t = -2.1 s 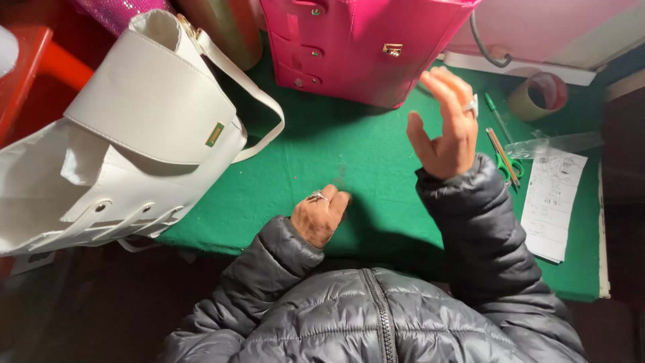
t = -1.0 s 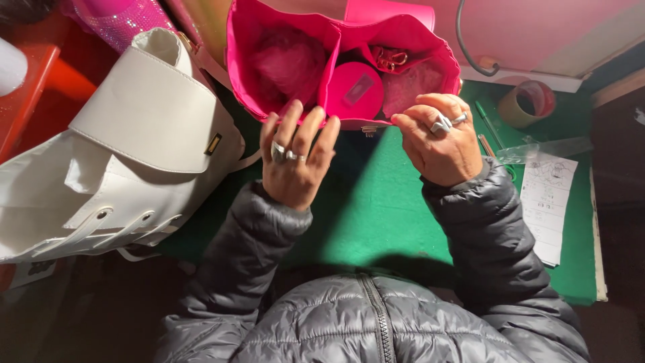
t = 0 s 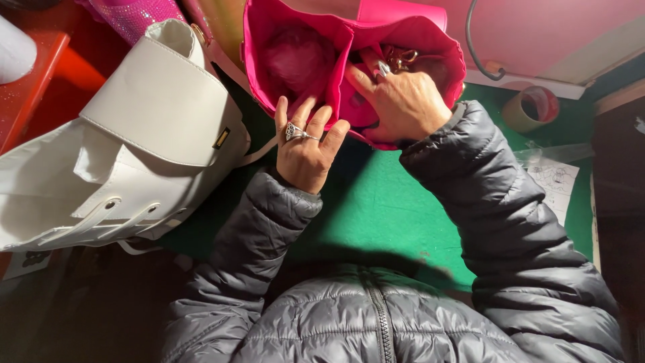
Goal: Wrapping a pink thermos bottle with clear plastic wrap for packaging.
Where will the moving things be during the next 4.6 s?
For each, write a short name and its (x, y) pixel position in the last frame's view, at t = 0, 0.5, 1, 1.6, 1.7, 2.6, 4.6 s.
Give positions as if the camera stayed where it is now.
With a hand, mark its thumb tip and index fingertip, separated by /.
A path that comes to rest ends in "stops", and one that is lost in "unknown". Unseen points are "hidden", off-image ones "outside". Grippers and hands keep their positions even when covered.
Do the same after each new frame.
pink handbag: (351, 71) (333, 61) (355, 68) (355, 69) (353, 67) (387, 87) outside
pink thermos bottle: (361, 99) (383, 81) (438, 184) (364, 186) (377, 174) stops
left hand: (336, 132)/(343, 121) (329, 124)/(334, 109) (323, 103)/(338, 81) (324, 103)/(338, 81) (323, 105)/(336, 91) (305, 109)/(312, 68) (302, 153)/(294, 132)
right hand: (363, 132)/(353, 64) (380, 122)/(396, 23) (443, 210)/(500, 144) (368, 221)/(379, 145) (381, 198)/(400, 133) (442, 114)/(473, 107) outside

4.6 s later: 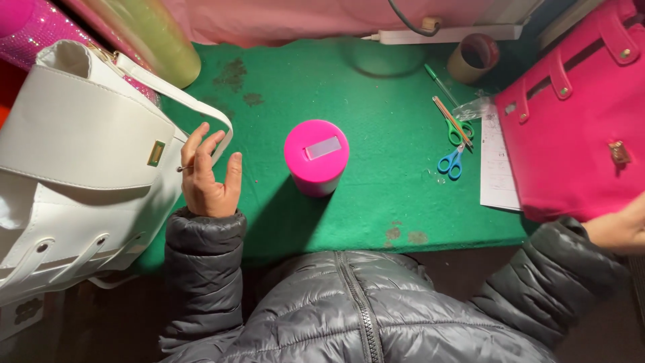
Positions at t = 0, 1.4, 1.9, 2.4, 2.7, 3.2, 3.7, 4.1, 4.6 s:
pink handbag: (577, 126) (559, 79) (522, 84) (461, 92) stops
pink thermos bottle: (316, 157) (316, 157) (316, 157) (316, 157) (316, 157) (314, 144) (369, 103) (378, 91) (300, 91)
white handbag: (86, 171) (86, 171) (86, 171) (86, 171) (59, 187) (64, 181) (183, 172) (231, 185) (261, 187)
left hand: (237, 154)/(221, 134) (247, 162)/(228, 143) (241, 169)/(226, 152) (99, 202)/(28, 197) (102, 200)/(43, 188) (115, 192)/(84, 196) (232, 212)/(232, 208) (283, 259)/(285, 261) (250, 254)/(265, 275)
right hand: outside (633, 124)/outside unknown

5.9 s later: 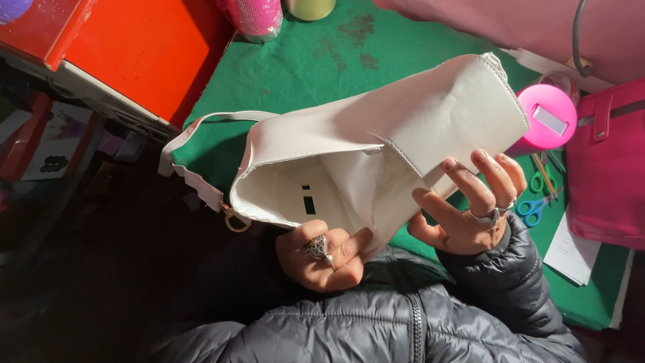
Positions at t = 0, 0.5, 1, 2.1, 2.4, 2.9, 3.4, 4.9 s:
white handbag: (373, 156) (372, 156) (367, 154) (366, 153) (366, 153) (352, 117) (341, 101) (327, 79)
left hand: (347, 246)/(348, 258) (341, 248)/(347, 254) (350, 236)/(355, 241) (348, 233)/(355, 237) (346, 230)/(356, 229) (354, 177)/(358, 168) (339, 118)/(342, 97) (364, 110)/(375, 11)
right hand: (413, 207)/(417, 198) (412, 210)/(419, 198) (390, 237)/(344, 226) (377, 208)/(390, 204) (380, 237)/(371, 216) (414, 185)/(483, 130) (447, 140)/(449, 125) (404, 108)/(416, 101)

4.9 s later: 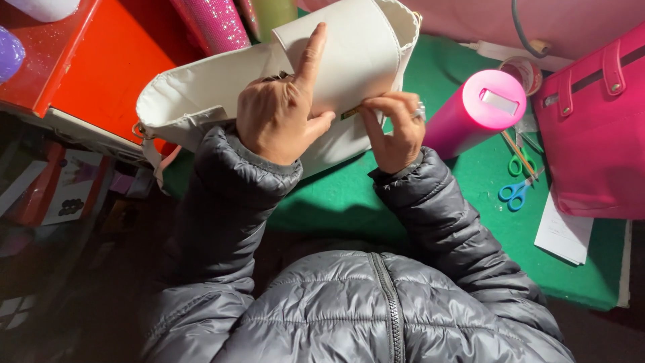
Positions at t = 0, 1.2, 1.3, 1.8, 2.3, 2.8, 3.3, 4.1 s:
left hand: (327, 116)/(313, 21) (328, 114)/(321, 33) (327, 114)/(320, 34) (328, 115)/(324, 35) (330, 115)/(327, 35) (328, 115)/(327, 38) (326, 108)/(311, 20) (326, 120)/(286, 76)
right hand: (366, 110)/(374, 101) (349, 116)/(357, 106) (348, 116)/(355, 107) (345, 116)/(355, 108) (354, 111)/(350, 117) (350, 113)/(353, 114) (348, 119)/(362, 100) (347, 123)/(364, 108)

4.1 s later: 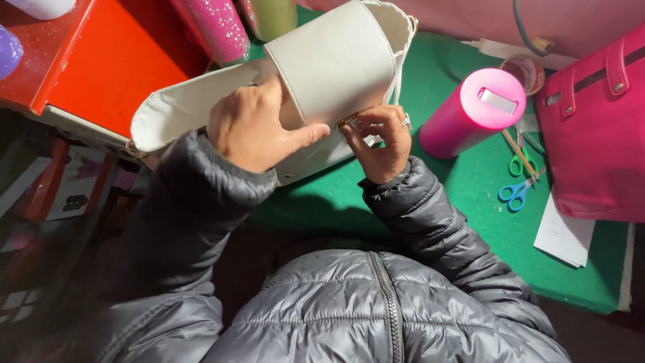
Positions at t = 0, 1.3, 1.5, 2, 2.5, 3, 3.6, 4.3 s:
left hand: (322, 126)/(283, 84) (320, 122)/(329, 107) stops
right hand: (344, 129)/(361, 114) (350, 132)/(361, 124) (353, 129)/(360, 118) (347, 127)/(355, 128) (347, 127)/(357, 133) (344, 129)/(356, 129) (347, 125)/(345, 124) (343, 134)/(358, 140)

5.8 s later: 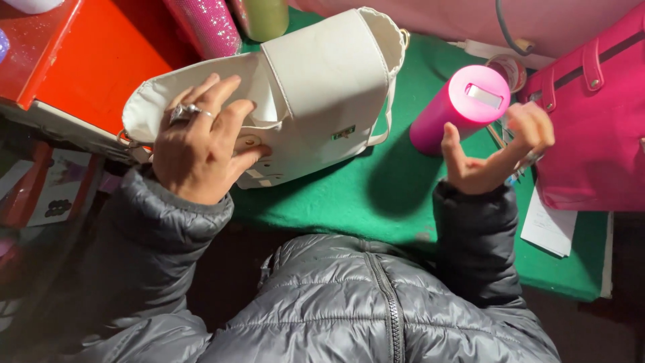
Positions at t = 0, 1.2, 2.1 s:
white handbag: (282, 106) (254, 121) (376, 140)
left hand: (258, 153)/(247, 105) (215, 171)/(199, 152) (312, 173)/(319, 172)
right hand: (445, 129)/(498, 112) (377, 60)/outside (489, 194)/(527, 174)

